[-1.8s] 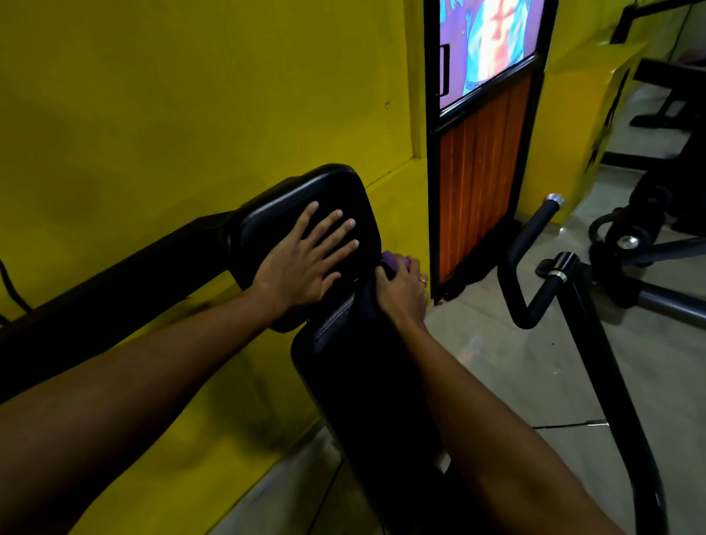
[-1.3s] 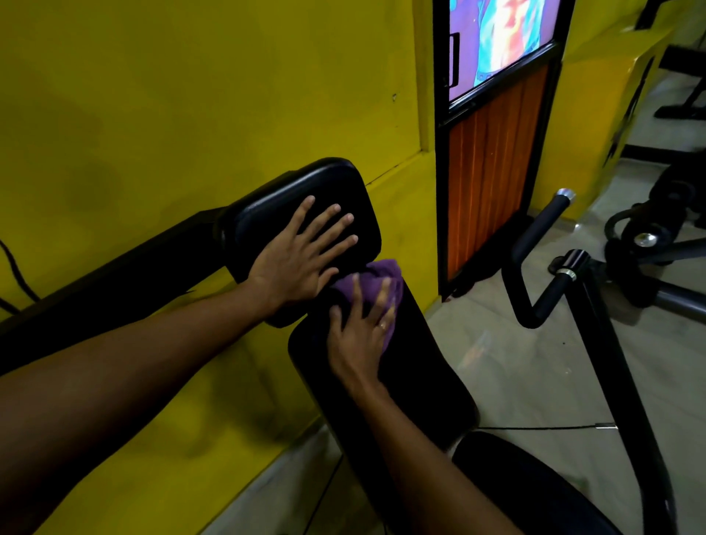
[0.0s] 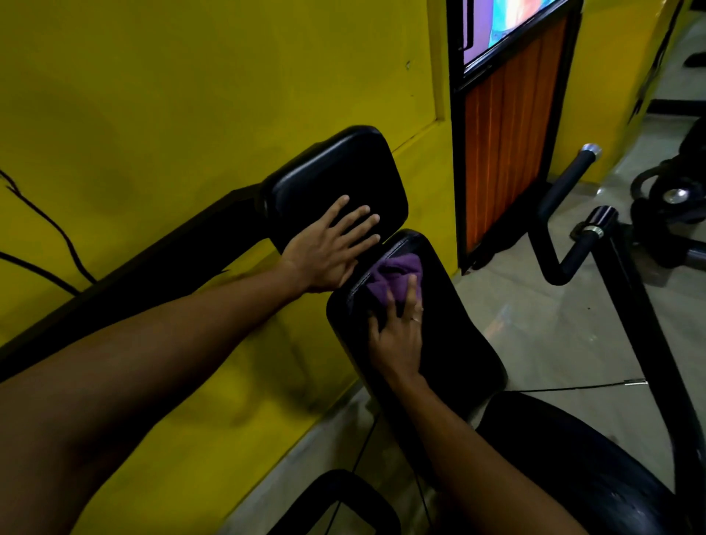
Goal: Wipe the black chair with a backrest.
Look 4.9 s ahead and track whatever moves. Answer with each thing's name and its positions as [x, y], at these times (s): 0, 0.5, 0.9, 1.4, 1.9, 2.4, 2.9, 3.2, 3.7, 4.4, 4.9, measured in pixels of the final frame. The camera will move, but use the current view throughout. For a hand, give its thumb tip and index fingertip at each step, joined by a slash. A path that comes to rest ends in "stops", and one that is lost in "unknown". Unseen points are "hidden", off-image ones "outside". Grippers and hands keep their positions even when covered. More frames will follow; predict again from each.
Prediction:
purple and black cloth: [393, 280] [371, 294] [384, 288] [379, 328] [416, 291] [416, 295] [423, 295] [462, 297] [458, 292] [449, 260] [467, 298]
left hand: [363, 261]/[381, 226] [365, 261]/[383, 227] [365, 261]/[382, 228] [365, 262]/[382, 228] [365, 262]/[382, 228] [391, 278]/[399, 248] [399, 283]/[411, 251] stops
right hand: [375, 300]/[396, 281] [336, 335]/[362, 296] [341, 304]/[372, 285] [338, 359]/[380, 311] [377, 310]/[417, 289] [391, 311]/[424, 294] [393, 321]/[412, 291] [437, 289]/[454, 286] [434, 304]/[460, 285] [462, 245]/[446, 260] [462, 295]/[468, 302]

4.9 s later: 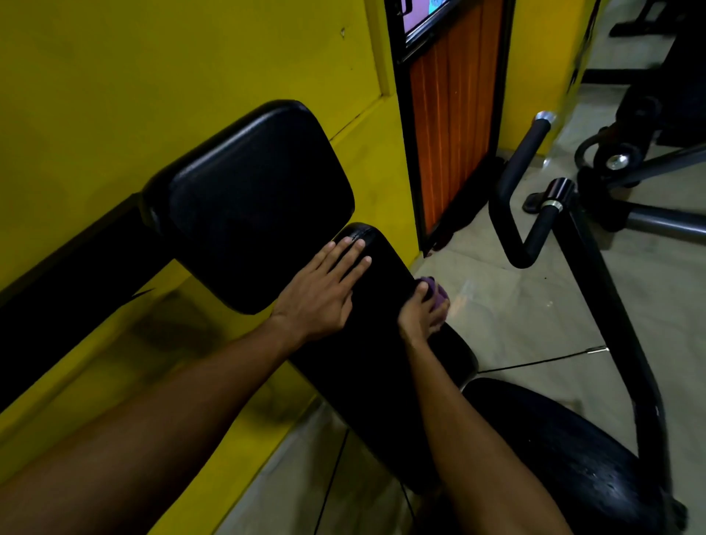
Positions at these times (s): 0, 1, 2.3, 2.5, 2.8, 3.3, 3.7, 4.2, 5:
purple and black cloth: [431, 291] [400, 340] [403, 372] [356, 370] [377, 388] [380, 383] [384, 370] [434, 330] [437, 355]
left hand: [352, 289]/[363, 251] [354, 302]/[369, 270] [354, 335]/[370, 299] [353, 334]/[369, 300] [353, 335]/[369, 299] [353, 335]/[369, 298] [353, 335]/[368, 299] [393, 314]/[403, 286] [416, 319]/[429, 288]
right hand: [426, 289]/[432, 295] [376, 355]/[396, 337] [363, 386]/[390, 363] [331, 422]/[357, 372] [330, 425]/[380, 375] [329, 416]/[388, 366] [350, 374]/[383, 352] [412, 322]/[431, 315] [413, 364]/[436, 349]

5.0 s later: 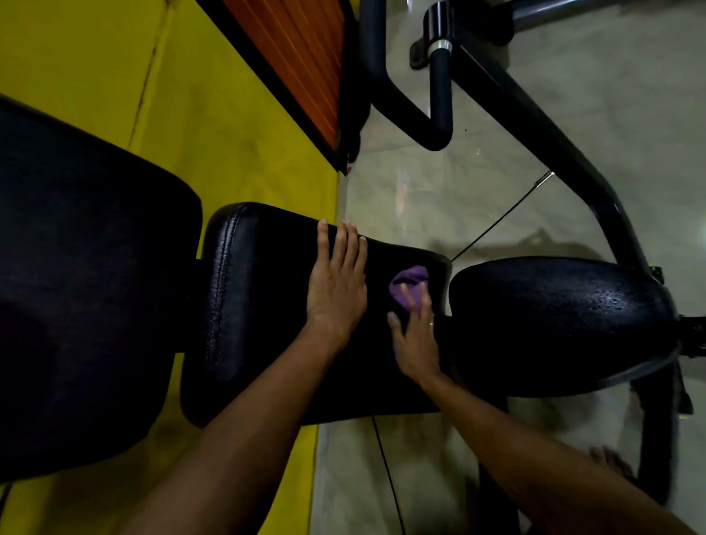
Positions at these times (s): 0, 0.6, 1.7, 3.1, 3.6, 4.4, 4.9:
purple and black cloth: [408, 287] [401, 236] [428, 287] [415, 339] [435, 349] [434, 302] [443, 267]
left hand: [366, 270]/[360, 227] [376, 269]/[363, 227] [388, 281]/[380, 239] [399, 353]/[394, 308] [402, 350]/[397, 305] [412, 312]/[410, 279] [402, 287]/[405, 253]
right hand: [389, 311]/[404, 281] [396, 234]/[398, 239] [418, 293]/[431, 281] [401, 360]/[411, 335] [421, 353]/[428, 339] [432, 306]/[432, 296] [431, 274]/[441, 263]

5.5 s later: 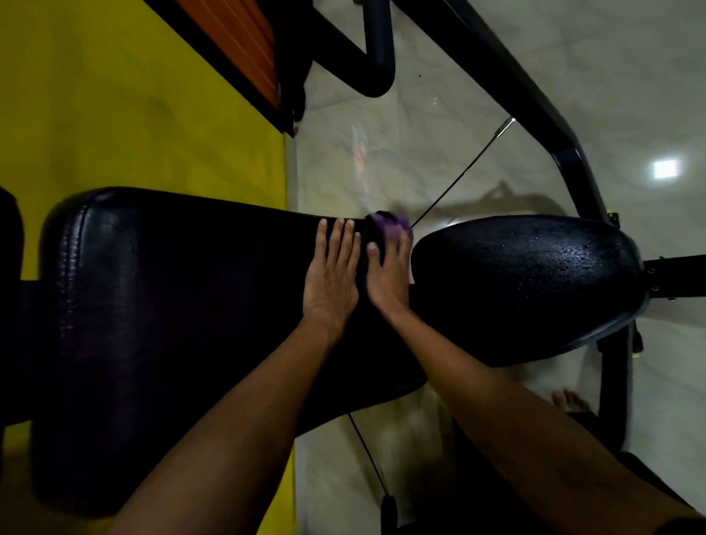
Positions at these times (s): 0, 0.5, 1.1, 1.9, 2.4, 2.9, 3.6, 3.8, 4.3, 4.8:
purple and black cloth: [387, 226] [363, 206] [406, 254] [481, 348] [488, 322] [441, 300] [457, 318] [450, 292] [457, 300] [453, 284]
left hand: [359, 268]/[358, 226] [364, 271]/[360, 226] [377, 278]/[365, 245] [465, 387]/[440, 360] [465, 354]/[440, 340] [437, 346]/[420, 333] [440, 350]/[422, 336] [441, 348]/[421, 335] [442, 346]/[420, 337] [442, 316]/[417, 308]
right hand: [373, 246]/[383, 229] [358, 213]/[360, 201] [412, 274]/[404, 255] [498, 364]/[480, 331] [486, 357]/[465, 325] [454, 306]/[428, 290] [485, 336]/[454, 324] [468, 306]/[439, 292] [487, 319]/[457, 303] [483, 301]/[452, 282]

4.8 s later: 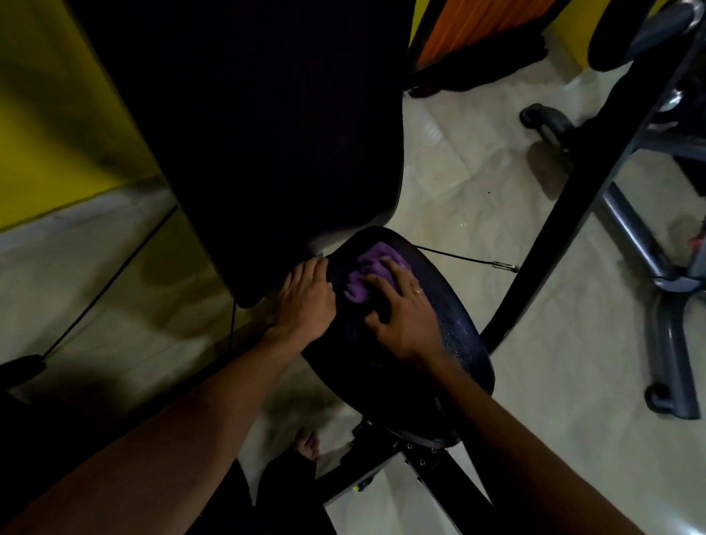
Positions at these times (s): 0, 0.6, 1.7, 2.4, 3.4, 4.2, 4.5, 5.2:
purple and black cloth: [373, 274] [410, 261] [409, 242] [404, 291] [419, 337] [384, 349] [444, 389] [483, 371]
left hand: [330, 283]/[323, 255] [354, 269]/[340, 246] [351, 270]/[341, 247] [351, 271]/[344, 251] [348, 306]/[348, 277] [357, 327]/[364, 299] [379, 343]/[389, 313] [389, 344]/[404, 314]
right hand: [372, 310]/[373, 273] [397, 286]/[414, 252] [384, 251]/[403, 234] [377, 327]/[392, 293] [365, 360]/[402, 328] [361, 407]/[383, 351] [414, 434]/[449, 384] [439, 393]/[475, 363]

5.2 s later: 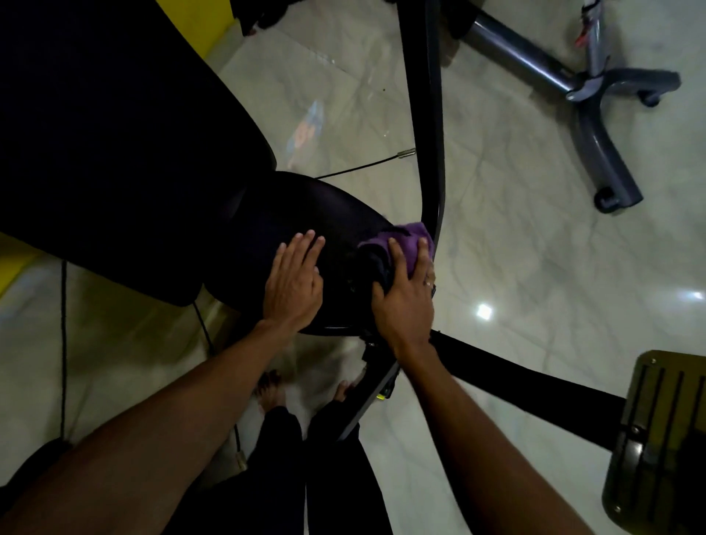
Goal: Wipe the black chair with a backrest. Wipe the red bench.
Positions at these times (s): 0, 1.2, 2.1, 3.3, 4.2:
purple and black cloth: [397, 249] [389, 202] [416, 229] [589, 461] outside
left hand: [313, 268]/[316, 237] [351, 256]/[347, 224] [350, 259]/[348, 226] [543, 395]/[521, 362] outside
right hand: [370, 286]/[389, 246] [382, 210]/[394, 217] [412, 233]/[418, 242] [573, 486]/[606, 445] outside

